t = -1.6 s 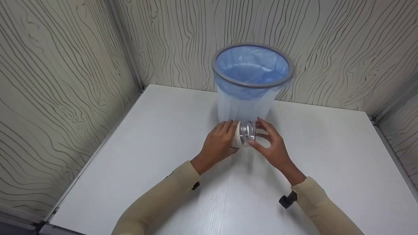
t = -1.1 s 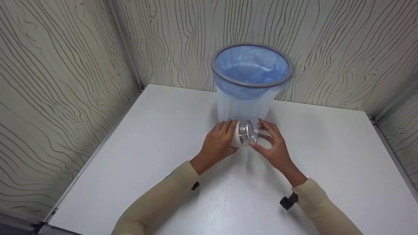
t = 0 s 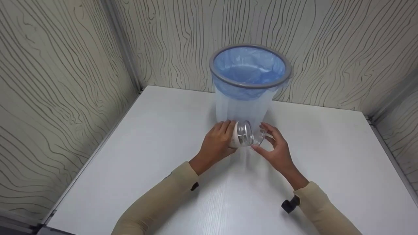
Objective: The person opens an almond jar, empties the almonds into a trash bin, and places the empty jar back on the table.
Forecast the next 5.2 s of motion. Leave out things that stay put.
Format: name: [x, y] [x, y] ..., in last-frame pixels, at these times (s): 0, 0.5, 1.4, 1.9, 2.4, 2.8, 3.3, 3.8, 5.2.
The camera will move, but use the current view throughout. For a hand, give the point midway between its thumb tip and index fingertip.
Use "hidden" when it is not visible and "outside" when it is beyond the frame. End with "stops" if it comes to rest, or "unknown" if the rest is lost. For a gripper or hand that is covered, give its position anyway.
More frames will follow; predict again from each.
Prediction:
clear round plastic lid: [259, 136] [260, 138] [260, 141] [260, 144] [260, 146] [260, 150] [261, 153] [260, 156] [258, 160]
right hand: [262, 140] [264, 142] [264, 146] [263, 147] [262, 151] [263, 153] [263, 154] [262, 156] [263, 162]

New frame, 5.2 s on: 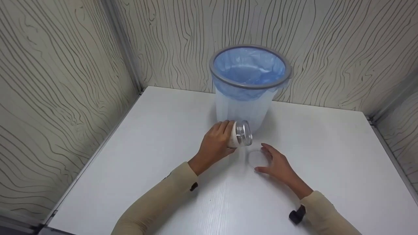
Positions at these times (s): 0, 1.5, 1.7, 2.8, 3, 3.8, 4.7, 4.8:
clear almond jar with white label: [233, 133] [232, 134] [232, 134] [230, 134] [230, 134] [227, 132] stops
left hand: [239, 140] [238, 140] [238, 140] [236, 140] [236, 140] [233, 139] stops
right hand: [263, 162] [265, 158] [269, 152] [303, 100] [309, 91] [297, 76] [286, 70] [286, 70]

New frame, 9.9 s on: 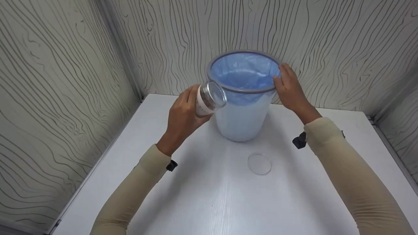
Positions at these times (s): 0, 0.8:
clear almond jar with white label: [206, 101] [204, 88]
left hand: [211, 106] [209, 94]

